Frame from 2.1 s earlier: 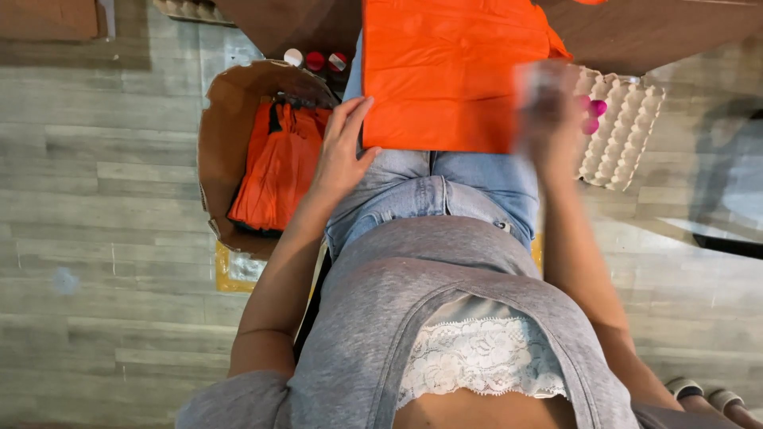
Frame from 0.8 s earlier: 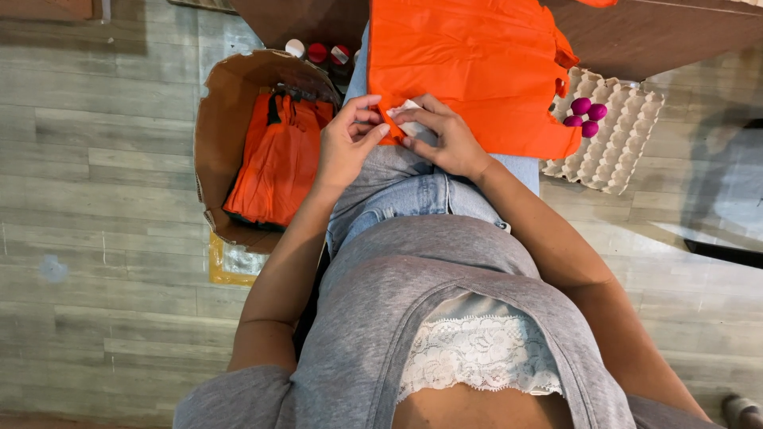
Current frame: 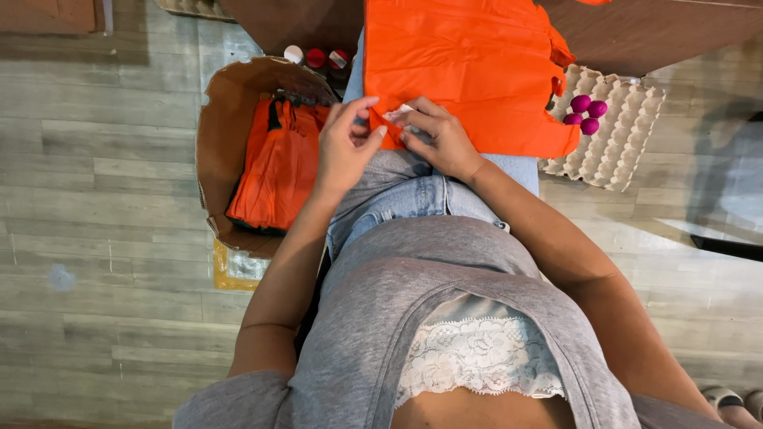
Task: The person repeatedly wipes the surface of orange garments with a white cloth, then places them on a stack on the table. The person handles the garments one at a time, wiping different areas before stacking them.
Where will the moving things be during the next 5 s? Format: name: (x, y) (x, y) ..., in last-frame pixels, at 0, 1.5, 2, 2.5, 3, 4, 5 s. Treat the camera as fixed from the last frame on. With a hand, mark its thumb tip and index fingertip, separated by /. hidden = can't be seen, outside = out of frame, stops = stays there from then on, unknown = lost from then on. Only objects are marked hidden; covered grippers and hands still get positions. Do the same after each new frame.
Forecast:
white cloth: (399, 116) (656, 109) outside outside outside outside outside
orange bag with handles: (459, 72) (485, 32) outside outside outside outside outside
left hand: (384, 130)/(375, 99) (417, 12)/(413, 11) outside outside outside outside outside
right hand: (394, 133)/(391, 126) (629, 108)/(634, 94) outside unknown

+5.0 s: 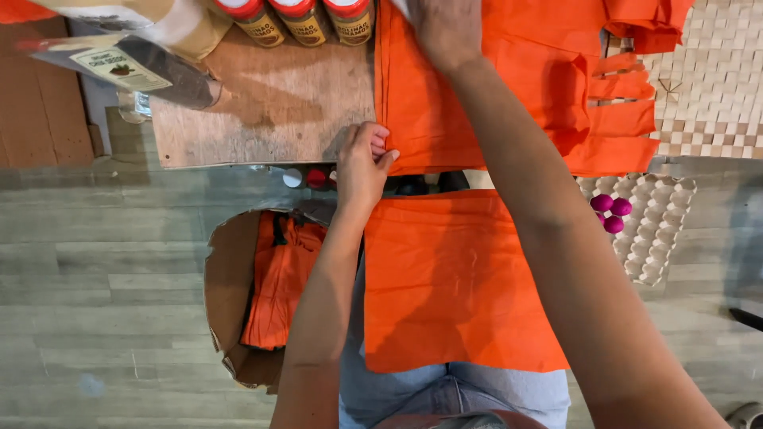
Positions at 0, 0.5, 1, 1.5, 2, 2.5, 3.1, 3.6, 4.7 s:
white cloth: (402, 8) (409, 58) (563, 76) (406, 39) (433, 57) (457, 74) (637, 91) (617, 229) (425, 345)
orange bag with handles: (495, 81) (501, 187) stops
left hand: (394, 151)/(385, 137) (408, 69)/(401, 24) (451, 92)/(428, 39) (455, 95)/(432, 44) (459, 91)/(434, 38) (443, 98)/(430, 42) (449, 88)/(423, 43) (366, 269)/(356, 260) (384, 341)/(368, 315)
right hand: (410, 6)/(411, 2) (420, 64)/(426, 51) (550, 68)/(575, 58) (423, 43)/(427, 25) (622, 16)/outside (482, 85)/(487, 79) (664, 88)/(654, 85) (628, 226)/(629, 241) (431, 351)/(428, 340)

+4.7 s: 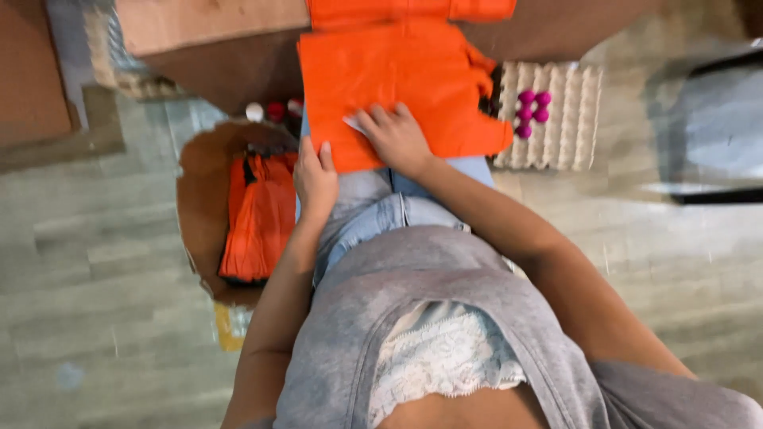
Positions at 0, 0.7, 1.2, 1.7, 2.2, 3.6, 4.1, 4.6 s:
white cloth: (354, 123) (550, 109) (307, 159) (294, 65) (305, 84) (365, 42) (456, 45) (512, 49)
left hand: (325, 146)/(312, 136) (329, 146)/(310, 134) (328, 166)/(320, 164) (321, 169)/(312, 176) (309, 97)/(291, 75) (342, 82)/(324, 60) (359, 95)/(332, 65) (358, 106)/(352, 86)
right hand: (361, 129)/(355, 116) (554, 114)/(545, 119) (311, 151)/(311, 145) (309, 61)/(303, 50) (313, 91)/(319, 85) (368, 42)/(374, 28) (461, 33)/(467, 40) (527, 38)/(527, 34)

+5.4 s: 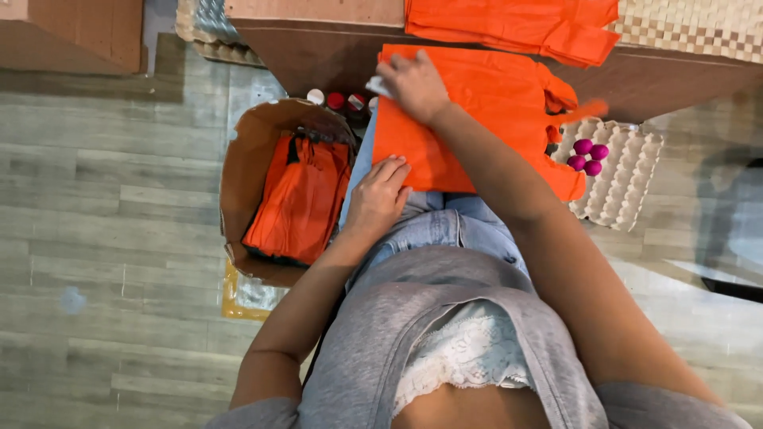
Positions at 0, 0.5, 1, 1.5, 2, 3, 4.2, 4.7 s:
white cloth: (378, 86) (403, 151) (545, 129) (565, 145) (505, 121) (457, 170) hidden hidden
orange bag with handles: (471, 117) (471, 117) (471, 117) (471, 117) (471, 117) (466, 121) hidden outside
left hand: (409, 190)/(410, 167) (407, 190)/(409, 170) (409, 186)/(412, 167) (405, 188)/(407, 166) (396, 184)/(377, 142) (393, 159)/(399, 156) unknown
right hand: (383, 83)/(381, 74) (418, 151)/(414, 136) (550, 128)/(554, 128) (575, 151)/(573, 151) (498, 127)/(510, 115) (470, 188)/(463, 154) unknown

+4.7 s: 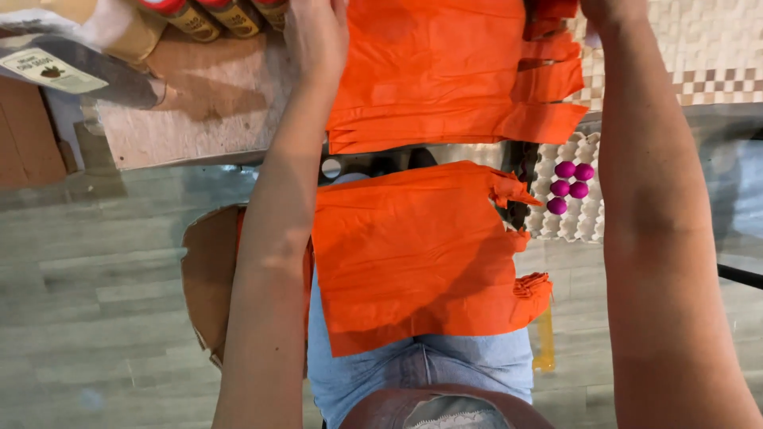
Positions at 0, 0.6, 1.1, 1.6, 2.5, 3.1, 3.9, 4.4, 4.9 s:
white cloth: hidden (317, 82) (429, 53) (347, 75) (366, 1) (361, 26) (355, 60) (559, 36) (583, 39)
orange bag with handles: (429, 66) (422, 56) (409, 67) (427, 58) (422, 46) stops
left hand: (346, 10)/outside (327, 122)/(311, 106) (331, 133)/(312, 119) (349, 117)/(336, 107) (342, 100)/(315, 72) (376, 44)/outside (372, 50)/(337, 1) stops

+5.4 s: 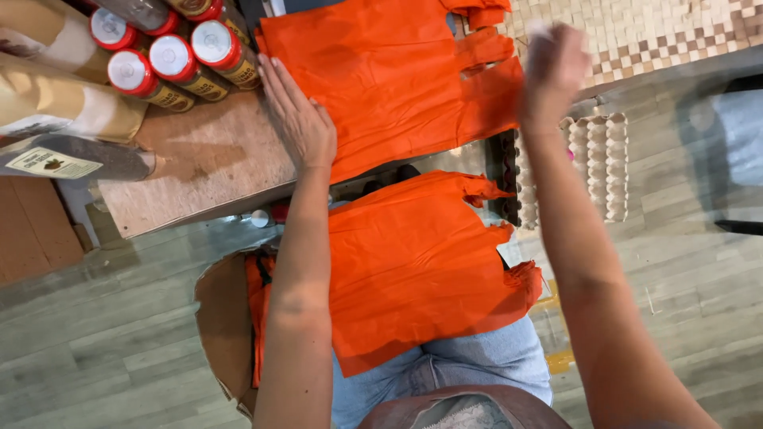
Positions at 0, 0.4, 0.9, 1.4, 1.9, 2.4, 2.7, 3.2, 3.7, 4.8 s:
white cloth: (540, 42) (374, 89) (420, 63) (473, 34) (538, 82) (594, 122) (547, 168) (325, 341) (495, 279) (308, 304)
left hand: (306, 102)/(272, 61) (293, 94)/(247, 68) (331, 89)/(298, 54) (337, 95)/(303, 58) (334, 95)/(303, 58) (318, 127)/(294, 99) (298, 285)/(293, 278) (344, 336)/(327, 320) (348, 351)/(329, 332) (350, 361)/(334, 338)
right hand: (552, 44)/(548, 34) (314, 107)/(308, 100) unknown

